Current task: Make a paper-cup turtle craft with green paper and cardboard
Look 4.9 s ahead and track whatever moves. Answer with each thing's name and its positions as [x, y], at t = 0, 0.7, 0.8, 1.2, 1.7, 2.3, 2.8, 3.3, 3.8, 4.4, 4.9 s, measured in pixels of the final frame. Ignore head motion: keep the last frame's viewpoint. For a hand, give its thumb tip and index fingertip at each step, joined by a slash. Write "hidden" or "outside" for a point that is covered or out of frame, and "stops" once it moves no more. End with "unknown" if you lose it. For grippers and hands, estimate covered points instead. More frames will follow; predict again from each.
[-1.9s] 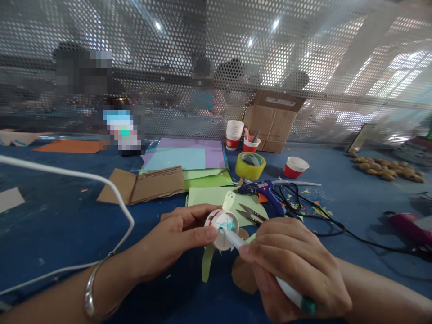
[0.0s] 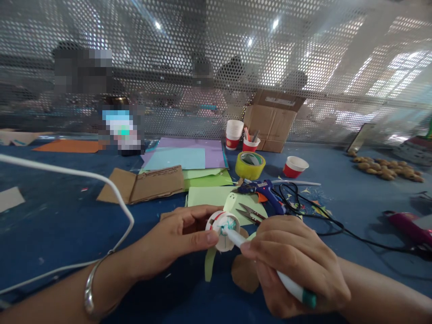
paper-cup turtle with green paper limbs: [223, 230] [220, 224] [220, 225] [223, 229] [205, 203] [204, 201] [211, 209] [224, 223] [228, 229] [229, 234] [230, 235]
white marker with green end: [269, 265] [272, 257] [272, 257] [273, 262] [306, 174] [241, 220] [252, 213] [264, 239] [267, 249] [268, 258] [269, 255]
left hand: [221, 233]/[233, 211] [220, 228]/[227, 206] [220, 229]/[227, 206] [220, 236]/[229, 210] [206, 202]/[212, 191] [201, 204]/[207, 189] [207, 211]/[214, 196] [224, 222]/[228, 207] [229, 227]/[232, 210] [227, 228]/[229, 209] [227, 227]/[230, 213]
right hand: [268, 254]/[249, 254] [271, 246]/[251, 247] [271, 245]/[251, 246] [271, 248]/[252, 251] [292, 182]/[286, 169] [239, 250]/[235, 236] [247, 221]/[241, 217] [260, 243]/[243, 229] [260, 246]/[245, 242] [261, 254]/[244, 252] [263, 255]/[248, 253]

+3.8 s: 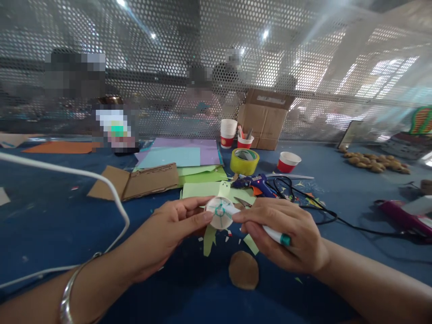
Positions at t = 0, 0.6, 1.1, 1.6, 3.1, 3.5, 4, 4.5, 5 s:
paper-cup turtle with green paper limbs: [219, 212] [221, 219] [221, 219] [220, 226] [223, 234] [221, 230] [220, 241] [203, 241] [200, 245]
white marker with green end: [257, 224] [257, 232] [258, 230] [260, 238] [265, 245] [264, 244] [273, 194] [232, 231] [232, 231]
left hand: [220, 209]/[224, 198] [218, 211]/[222, 197] [219, 210]/[223, 201] [219, 211]/[225, 204] [222, 216]/[228, 210] [222, 212]/[227, 208] [219, 226]/[225, 220] [206, 222]/[205, 225] [228, 214]/[225, 193]
right hand: [250, 223]/[234, 219] [251, 231]/[233, 228] [253, 232]/[238, 230] [251, 238]/[237, 234] [258, 240]/[243, 240] [259, 245]/[242, 245] [265, 199]/[254, 190] [243, 219]/[234, 212] [234, 219]/[224, 199]

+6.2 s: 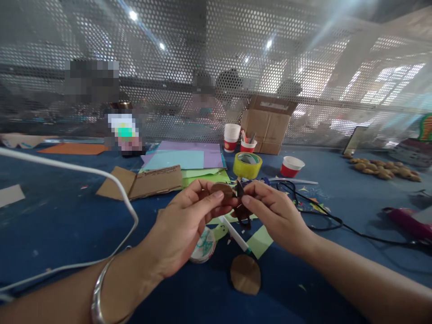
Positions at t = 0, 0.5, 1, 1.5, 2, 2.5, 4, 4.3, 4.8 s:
small cardboard disc: [221, 193] [219, 192] [219, 193] [221, 196] [224, 200] [226, 202] [231, 206] [229, 204] [226, 202]
left hand: [225, 191]/[224, 190] [220, 189]/[220, 193] [219, 190]/[214, 197] [223, 194]/[218, 200] [226, 198]/[218, 205] [232, 200]/[217, 208] [234, 203]/[223, 210] [233, 200]/[223, 208] [233, 199]/[227, 204]
right hand: [242, 196]/[244, 207] [242, 190]/[242, 210] [237, 198]/[236, 209] [241, 197]/[239, 212] [241, 202]/[238, 215] [241, 204]/[239, 220] [243, 207]/[245, 218] [243, 204]/[247, 219] [245, 205]/[251, 222]

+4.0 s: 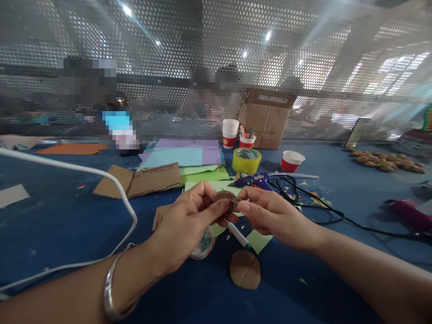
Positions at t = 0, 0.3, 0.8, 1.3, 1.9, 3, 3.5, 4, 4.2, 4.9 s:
left hand: [231, 197]/[219, 205] [229, 195]/[219, 203] [229, 194]/[223, 199] [231, 197]/[226, 204] [238, 202]/[231, 210] [236, 204]/[230, 214] [237, 206]/[227, 216] [240, 209]/[237, 218] [239, 209]/[237, 218] [236, 205]/[235, 215]
right hand: [239, 202]/[242, 213] [239, 198]/[244, 214] [241, 199]/[249, 217] [239, 199]/[246, 216] [241, 207]/[245, 220] [239, 207]/[245, 223] [240, 209]/[248, 224] [239, 211]/[242, 225] [238, 213]/[243, 226] [237, 207]/[246, 223]

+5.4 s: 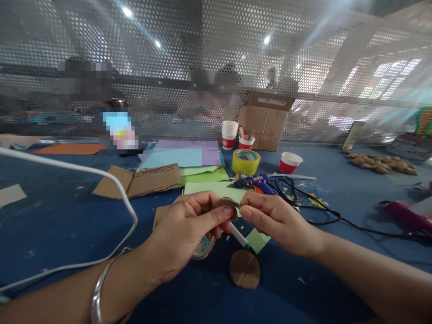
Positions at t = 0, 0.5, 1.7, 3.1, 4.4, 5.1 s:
small cardboard disc: [227, 207] [227, 207] [231, 210] [216, 191] [228, 201] [228, 206]
small thread snips: [238, 204] [239, 205] [238, 208] [251, 189] [236, 202] [238, 205]
left hand: [237, 208]/[231, 220] [240, 207]/[232, 219] [245, 211]/[234, 227] [228, 195]/[226, 196] [239, 204]/[238, 211] [241, 207]/[242, 217]
right hand: [239, 211]/[251, 225] [238, 209]/[250, 225] [238, 215]/[246, 229] [248, 194]/[251, 181] [235, 207]/[243, 221] [235, 210]/[253, 226]

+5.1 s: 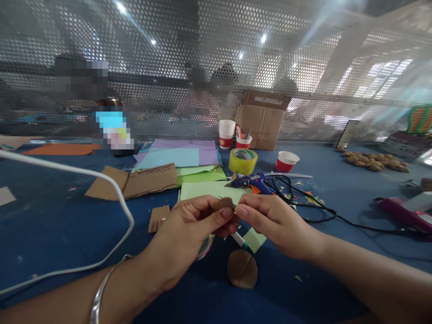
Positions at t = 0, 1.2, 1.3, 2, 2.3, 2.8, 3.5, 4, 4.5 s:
small cardboard disc: [225, 206] [225, 209] [225, 208] [223, 202] [220, 201] [226, 209] [225, 209] [226, 205] [240, 199]
small thread snips: [234, 205] [234, 205] [234, 205] [234, 203] [238, 189] [246, 190] [246, 190] [245, 187] [254, 187]
left hand: [238, 207]/[238, 217] [239, 208]/[239, 222] [239, 208]/[238, 221] [232, 204]/[233, 214] [217, 198]/[228, 205] [231, 213]/[234, 222] [229, 209]/[230, 225] [229, 200]/[232, 209] [193, 184]/[197, 185]
right hand: [232, 210]/[249, 226] [234, 216]/[245, 232] [235, 215]/[245, 232] [236, 201]/[252, 223] [239, 190]/[245, 209] [232, 212]/[233, 205] [231, 214]/[231, 206] [228, 206]/[234, 206] [245, 197]/[249, 202]

